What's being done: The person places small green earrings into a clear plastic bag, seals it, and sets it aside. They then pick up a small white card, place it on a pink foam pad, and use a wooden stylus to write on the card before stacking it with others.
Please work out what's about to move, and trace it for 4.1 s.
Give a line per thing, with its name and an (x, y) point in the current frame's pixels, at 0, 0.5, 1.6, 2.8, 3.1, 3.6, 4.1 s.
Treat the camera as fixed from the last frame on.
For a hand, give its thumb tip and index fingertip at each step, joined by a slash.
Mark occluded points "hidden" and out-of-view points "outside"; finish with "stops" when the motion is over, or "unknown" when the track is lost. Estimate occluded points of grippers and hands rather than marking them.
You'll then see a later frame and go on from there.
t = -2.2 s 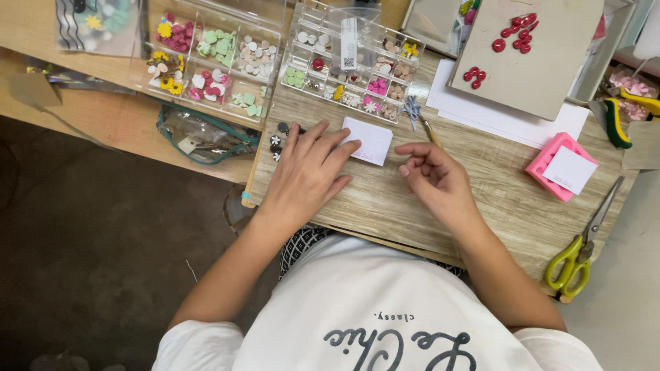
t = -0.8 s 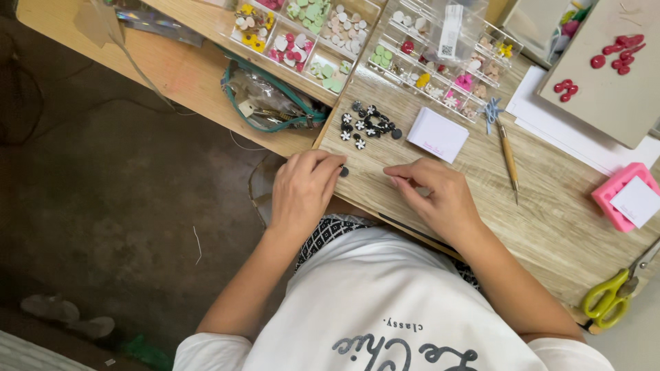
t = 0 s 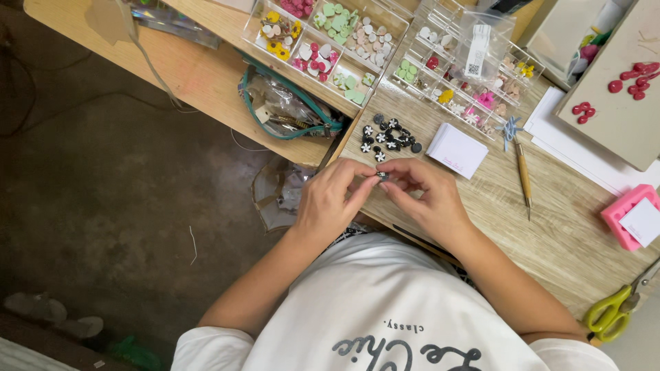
small white card with pink lettering: (458, 150) (458, 150) (457, 151) (506, 199) (548, 218) (548, 202) (530, 179)
small white card with pink lettering: (642, 222) (642, 222) (642, 222) (642, 222) (642, 222) (639, 223) (623, 226)
left hand: (374, 179)/(371, 174) (376, 168)/(377, 160) (413, 159)/(416, 149) (495, 195)/(489, 193) (543, 211)/(535, 208) (545, 200)/(539, 195) (526, 176)/(523, 163)
right hand: (380, 187)/(383, 168) (385, 173)/(387, 163) (452, 166)/(472, 135) (516, 217)/(528, 204) (610, 232)/(618, 225) (651, 232)/outside (632, 231)/outside

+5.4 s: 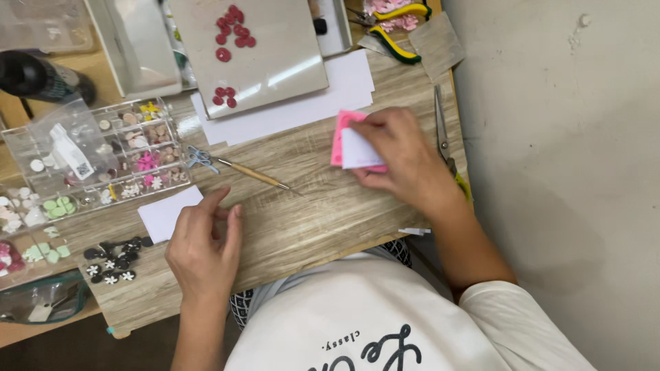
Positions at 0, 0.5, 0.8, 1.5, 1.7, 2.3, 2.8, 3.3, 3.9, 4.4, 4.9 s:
pink silicone mold pad: (356, 141) (298, 231) (291, 236) stops
wooden stylus with metal tips: (256, 175) (256, 175) (256, 175) (256, 175) (256, 175) (256, 175) (256, 175) (256, 175) (253, 172) (363, 190) (359, 202)
small white card with pink lettering: (363, 147) (311, 229) (313, 228) (316, 229) (315, 226) (274, 233) (257, 226) (280, 231) (299, 245) (309, 230) (305, 212)
small bunch of white cards: hidden hidden hidden hidden hidden (306, 237) (306, 234) (324, 178) (324, 171) stops
left hand: (234, 206)/(225, 191) (266, 255)/(262, 244) (296, 271)/(274, 236) (303, 260)/(287, 228) (303, 262)/(285, 227) (270, 273)/(240, 238) (255, 264)/(217, 234) (272, 272)/(245, 236) (279, 277)/(267, 241) (292, 259)/(278, 225) (298, 244)/(273, 204)
right hand: (354, 170)/(354, 128) (301, 258)/(294, 222) (306, 255)/(299, 225) (309, 254)/(301, 225) (312, 253)/(304, 228) (308, 257)/(302, 214) (305, 257)/(299, 232) (329, 187)/(318, 182) (265, 189)/(271, 178) (320, 181)/(335, 180) (314, 206)/(305, 201)

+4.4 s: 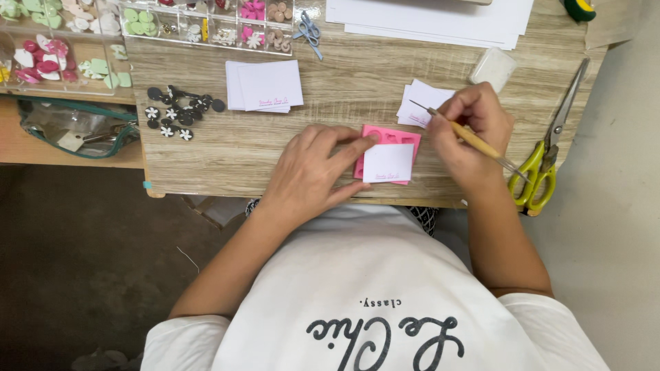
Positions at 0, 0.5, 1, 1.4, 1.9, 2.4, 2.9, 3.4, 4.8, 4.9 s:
pink silicone mold pad: (388, 154) (388, 154) (388, 154) (390, 169) (390, 166) (377, 167) (376, 174) (371, 171) stops
wooden stylus with metal tips: (472, 140) (475, 151) (471, 169) (479, 162) (479, 176) (502, 192) (510, 179) (459, 187) (391, 183) (380, 191)
small white card with pink lettering: (388, 163) (391, 145) (393, 147) (389, 152) (391, 172) (384, 214) (377, 179) (367, 170) (355, 175) (355, 174)
left hand: (371, 183)/(372, 142) (378, 171)/(378, 117) (386, 162)/(385, 125) (380, 157)/(380, 143) (377, 177)/(383, 164) (386, 197)/(381, 191) (370, 178)/(379, 159) (360, 193)/(346, 160) (351, 187)/(346, 164) (350, 187)/(346, 164)
right hand: (432, 113)/(450, 118) (428, 134)/(413, 127) (430, 139)/(422, 133) (441, 137)/(430, 131) (447, 149)/(430, 142) (471, 155)/(454, 147) (473, 158)/(447, 156) (422, 172)/(403, 173) (361, 172)/(361, 174) (352, 176)/(359, 179)

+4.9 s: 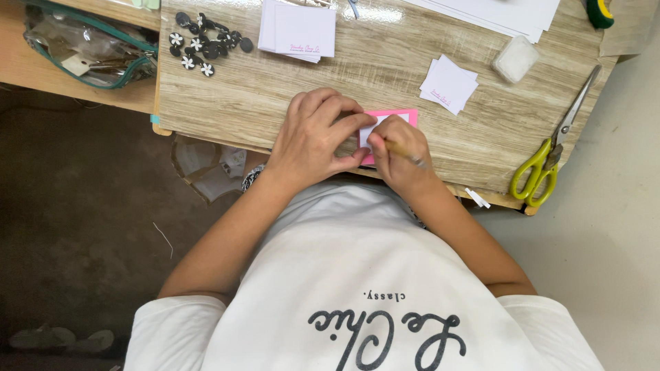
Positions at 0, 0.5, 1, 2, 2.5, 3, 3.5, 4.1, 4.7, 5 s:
wooden stylus with metal tips: (400, 150) (424, 148) (414, 151) (462, 145) (447, 144) (437, 147) (451, 151) (425, 164) (501, 129) (502, 122)
small white card with pink lettering: (375, 134) (382, 132) (382, 133) (385, 133) (385, 134) (386, 133) (386, 133) (387, 133) stops
left hand: (367, 148)/(369, 121) (371, 148)/(369, 121) (370, 148)/(370, 120) (370, 149)/(370, 121) (371, 149)/(370, 121) (371, 157)/(384, 146) (374, 159)/(387, 152) (379, 161)/(387, 153) (393, 164)/(394, 117) (393, 149)/(388, 107)
right hand: (372, 136)/(375, 144) (395, 140)/(387, 149) (385, 140)/(380, 149) (431, 131)/(417, 141) (418, 128)/(406, 138) (411, 130)/(401, 140) (423, 137)/(409, 146) (400, 142)/(401, 152) (476, 123)/(459, 142) (475, 120)/(462, 147)

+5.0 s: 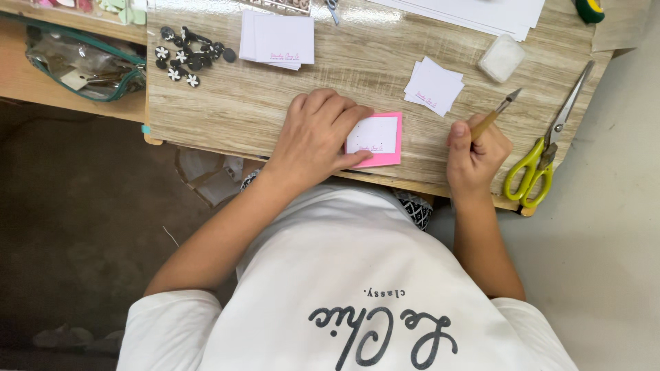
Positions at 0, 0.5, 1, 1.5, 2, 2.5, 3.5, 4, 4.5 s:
wooden stylus with metal tips: (485, 123) (503, 95) (472, 95) (467, 110) (475, 82) (469, 79) (427, 23) (378, 47) (345, 60)
small white card with pink lettering: (285, 39) (285, 39) (285, 39) (285, 39) (285, 39) (285, 39) (301, 43) (297, 50) (290, 82)
small white card with pink lettering: (372, 135) (393, 79) (402, 43) (387, 46) (387, 46) (394, 41) hidden hidden hidden
small bunch of white cards: (433, 87) (433, 87) (433, 93) (415, 129) (429, 99) (432, 88) (400, 50) (403, 46) (403, 46)
left hand: (374, 153)/(367, 111) (385, 66)/(390, 62) (388, 22)/(391, 12) (406, 105)/(406, 99) (308, 72)/(309, 56) (374, 72)/(385, 46) (303, 54)/(309, 8) (281, 70)/(275, 13) (277, 53)/(277, 58)
right hand: (457, 122)/(448, 149) (487, 104)/(481, 87) (444, 111)/(470, 92) (436, 122)/(442, 123) (450, 89)/(458, 96) (434, 105)/(467, 64) (419, 47)/(437, 21) (367, 62)/(361, 51) (326, 85)/(325, 58)

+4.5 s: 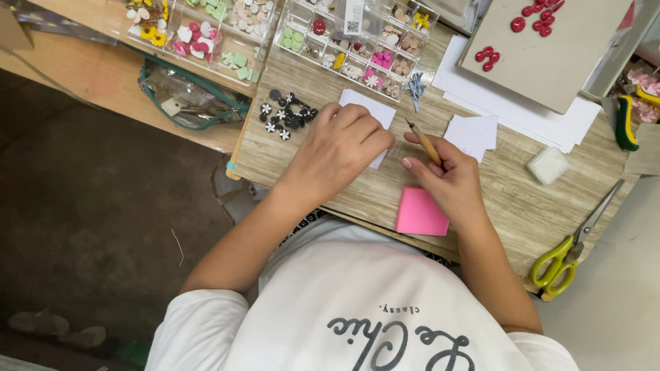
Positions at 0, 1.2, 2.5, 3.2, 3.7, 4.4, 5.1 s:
wooden stylus with metal tips: (428, 146) (509, 173) (472, 209) (466, 210) (466, 210) (472, 212) (457, 218)
small white card with pink lettering: (377, 155) (369, 159) (423, 210) stops
left hand: (385, 140)/(383, 143) (348, 167)/(341, 154) (409, 218)/(414, 200) stops
right hand: (406, 162)/(410, 140) (486, 180)/(448, 174) (442, 199)/(428, 203) (438, 198)/(425, 203) (439, 199)/(426, 203) (445, 199)/(431, 203) (431, 202)/(424, 206)

